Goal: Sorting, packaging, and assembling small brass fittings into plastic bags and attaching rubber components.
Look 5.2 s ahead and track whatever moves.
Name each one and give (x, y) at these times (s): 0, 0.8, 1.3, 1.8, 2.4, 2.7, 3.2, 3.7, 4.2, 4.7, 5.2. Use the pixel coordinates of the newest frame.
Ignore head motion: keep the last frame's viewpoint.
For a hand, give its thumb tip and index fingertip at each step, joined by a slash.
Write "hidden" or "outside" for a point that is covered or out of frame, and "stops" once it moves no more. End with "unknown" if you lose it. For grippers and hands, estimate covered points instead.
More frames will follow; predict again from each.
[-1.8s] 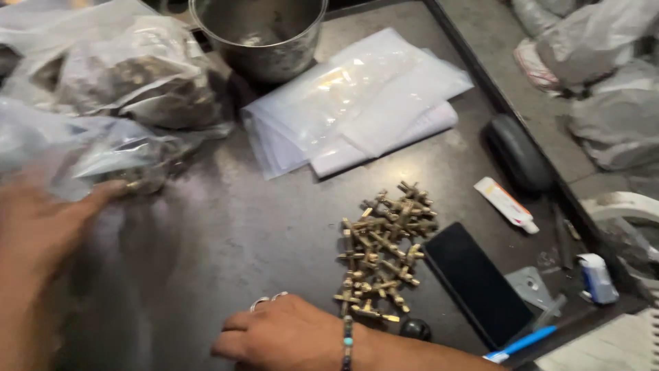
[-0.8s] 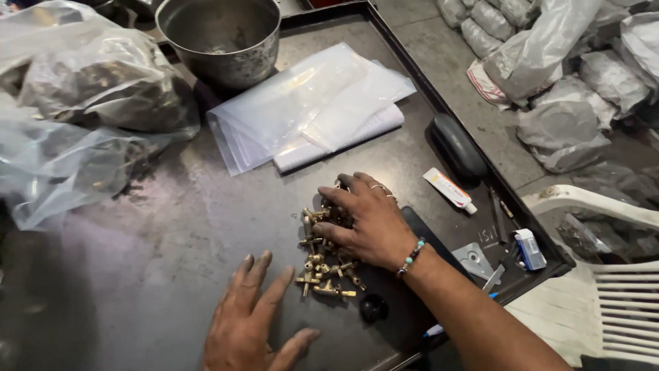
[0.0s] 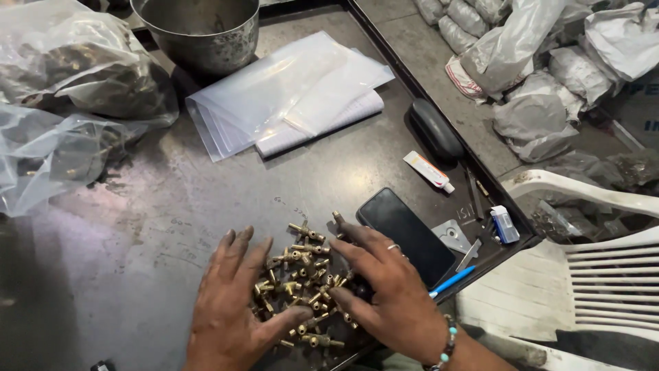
pile of brass fittings: (303, 289) (300, 285) (316, 280) (316, 280) (316, 280) (316, 280) (316, 280) (313, 283) (287, 306) stops
stack of empty plastic bags with notepad: (288, 95) (288, 95) (288, 95) (309, 95) (291, 124) (238, 178) (115, 221) (113, 230) stops
left hand: (306, 310)/(263, 239) (291, 300)/(259, 244) (273, 247)/(247, 209) (235, 86)/(198, 84) (246, 128)/(221, 109) (169, 191)/(149, 165) (164, 254)/(136, 211) (302, 328)/(282, 241) (112, 363)/(93, 319) (70, 322)/(59, 286) (72, 365)/(47, 324)
right hand: (335, 292)/(332, 238) (312, 243)/(308, 193) (332, 125)/(355, 87) (370, 76)/(391, 71) (331, 104)/(350, 84) (290, 145)/(298, 128) (245, 205)/(236, 168) (310, 302)/(293, 229) (313, 325)/(299, 258) (310, 326)/(307, 274) (315, 315)/(311, 271)

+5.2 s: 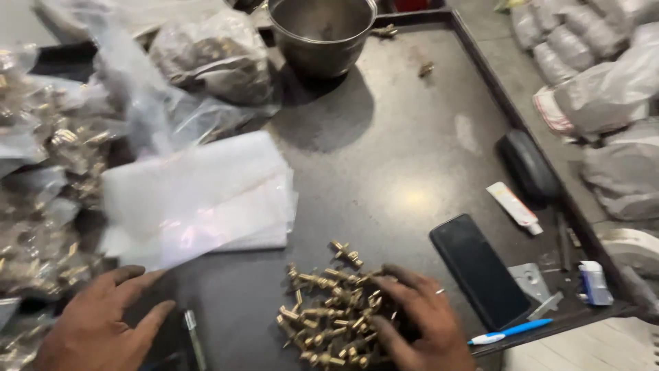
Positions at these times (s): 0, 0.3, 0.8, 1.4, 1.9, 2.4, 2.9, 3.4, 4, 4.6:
round black knob: (426, 314) (426, 314) (426, 314) (426, 314) (412, 328) (388, 306) (354, 274) (324, 253) (336, 244) (328, 237)
brass valve fitting: hidden hidden hidden hidden hidden hidden (433, 89) (422, 84) (372, 181) (335, 217)
left hand: (167, 312)/(154, 274) (142, 350)/(125, 323) (180, 346)/(168, 322) (227, 336)/(220, 317) (374, 322)/(373, 300) (392, 320)/(388, 287) (354, 284)/(351, 267) (322, 252)/(321, 229) (323, 245)/(319, 231) (316, 242)/(310, 229)
right hand: (377, 321)/(381, 278) (376, 317)/(380, 279) (384, 359)/(383, 328) (463, 312)/(468, 282) (430, 342)/(423, 317) (406, 297)/(401, 289) (387, 264)/(381, 229) (413, 92)/(426, 81) (391, 191)/(382, 188) (356, 228)/(349, 230)

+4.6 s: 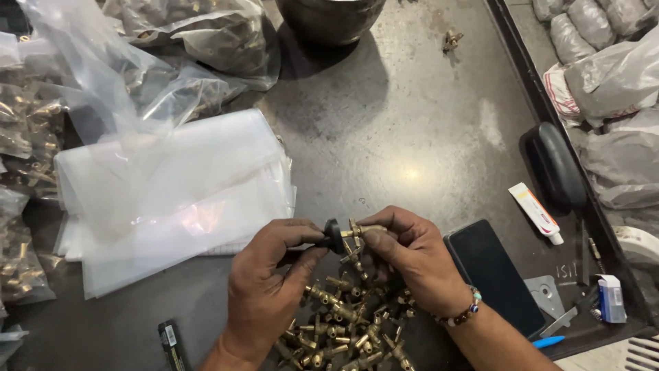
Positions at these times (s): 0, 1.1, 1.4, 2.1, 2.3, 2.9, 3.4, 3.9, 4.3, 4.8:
round black knob: (332, 236) (341, 248) (327, 251) (326, 258) (333, 245) (339, 249) (332, 252) (344, 252) (355, 258) (343, 243)
brass valve fitting: (356, 232) (360, 245) (354, 250) (357, 253) (363, 241) (360, 250) stops
brass valve fitting: hidden hidden hidden (481, 175) (481, 175) (467, 165) (401, 220) (379, 227) (379, 228) (381, 235)
left hand: (323, 252)/(317, 237) (326, 266)/(329, 248) (313, 264)/(316, 252) (312, 259)/(315, 255) (322, 260)/(323, 244) (328, 264)/(329, 246) (321, 263)/(322, 247) (331, 263)/(333, 245) (346, 270)/(349, 251) (328, 253)/(328, 227)
right hand: (370, 233)/(358, 230) (361, 249)/(351, 248) (354, 262)/(348, 241) (356, 261)/(351, 243) (358, 253)/(352, 243) (460, 178)/(475, 159) (411, 211)/(405, 204) (380, 236)/(374, 223) (379, 236)/(373, 224) (381, 241)/(371, 228)

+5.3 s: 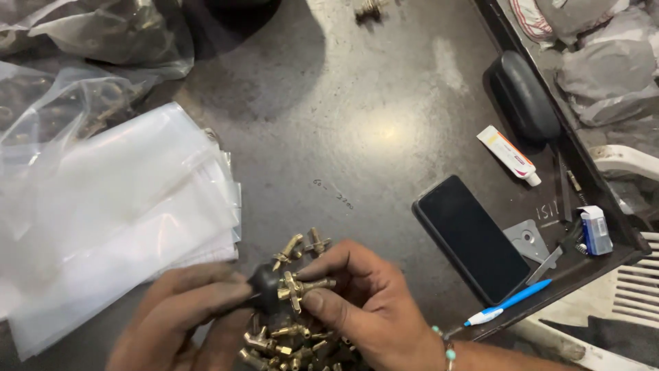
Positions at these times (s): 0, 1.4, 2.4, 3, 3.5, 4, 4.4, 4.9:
round black knob: (265, 288) (281, 290) (284, 298) (291, 285) (273, 282) (285, 283) (279, 261) (286, 265)
brass valve fitting: (297, 288) (304, 306) (306, 314) (318, 292) hidden hidden hidden hidden
brass valve fitting: hidden (401, 47) (401, 47) (401, 47) (401, 47) (401, 117) (299, 261) (306, 274)
left hand: (253, 300)/(241, 286) (260, 311)/(259, 286) (266, 299)/(275, 292) (265, 313)/(266, 297) (256, 307)/(253, 287) (273, 304)/(268, 282) (269, 290)/(262, 268) (273, 290)/(264, 268)
right hand: (308, 302)/(303, 282) (320, 309)/(316, 286) (320, 317)/(316, 297) (327, 275)/(318, 269) (399, 63)/(397, 42) (392, 110)/(410, 95) (334, 245)/(321, 225) (335, 253)/(322, 237)

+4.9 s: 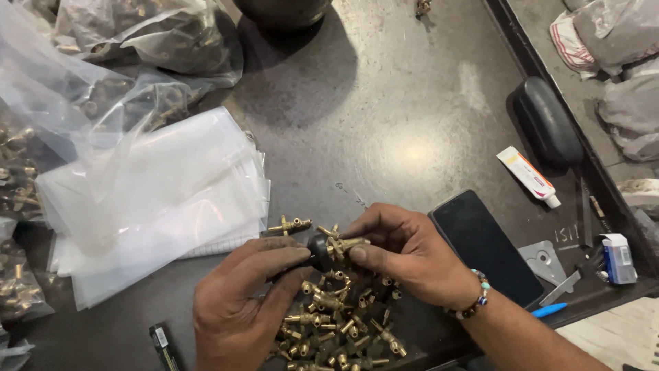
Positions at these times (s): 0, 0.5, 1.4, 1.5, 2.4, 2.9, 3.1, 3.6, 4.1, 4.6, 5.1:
round black knob: (318, 253) (320, 253) (331, 253) (324, 253) (333, 251) (326, 249) (332, 253) (313, 251) (328, 248) (326, 251) (316, 262)
brass valve fitting: (341, 247) (344, 251) (356, 246) (349, 249) (363, 244) (356, 242) (358, 245) (345, 249) (356, 243) (359, 244) (359, 257)
left hand: (305, 272)/(300, 252) (306, 273)/(305, 248) (317, 274)/(321, 255) (311, 267)/(308, 251) (321, 267)/(314, 249) (310, 268)/(304, 248) (320, 270)/(323, 257) (299, 265)/(302, 252) (315, 267)/(309, 250) (309, 270)/(305, 246) (301, 266)/(306, 259)
right hand: (360, 249)/(349, 236) (357, 263)/(350, 245) (356, 250)/(347, 241) (352, 261)/(347, 245) (358, 255)/(348, 240) (349, 250)/(341, 239) (355, 245)/(343, 238) (344, 261)/(339, 245) (353, 252)/(346, 239) (350, 251)/(342, 239) (349, 269)/(343, 254)

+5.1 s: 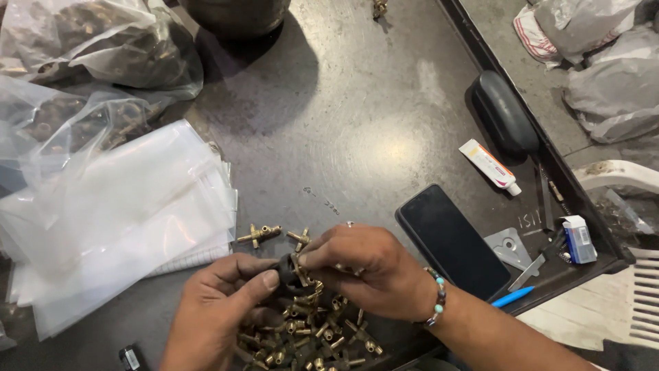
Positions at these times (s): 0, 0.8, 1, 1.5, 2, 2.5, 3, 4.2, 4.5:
round black knob: (287, 273) (286, 266) (294, 270) (283, 270) (298, 269) (290, 263) (293, 272) (289, 265) (296, 261)
brass valve fitting: (302, 268) (301, 266) (308, 269) (297, 268) (315, 262) (305, 260) (305, 268) (302, 264) (313, 255)
left hand: (271, 279)/(277, 271) (274, 288)/(268, 267) (285, 292)/(281, 273) (267, 282)/(274, 268) (286, 289)/(284, 270) (273, 279)/(274, 260) (278, 283)/(278, 266) (277, 280)/(282, 267) (282, 280)/(277, 261)
right hand: (315, 278)/(307, 263) (313, 269)/(308, 256) (316, 273)/(309, 263) (306, 280)/(303, 263) (322, 263)/(315, 255) (313, 271)/(308, 254) (317, 277)/(310, 260) (314, 276)/(309, 257) (321, 256)/(314, 250)

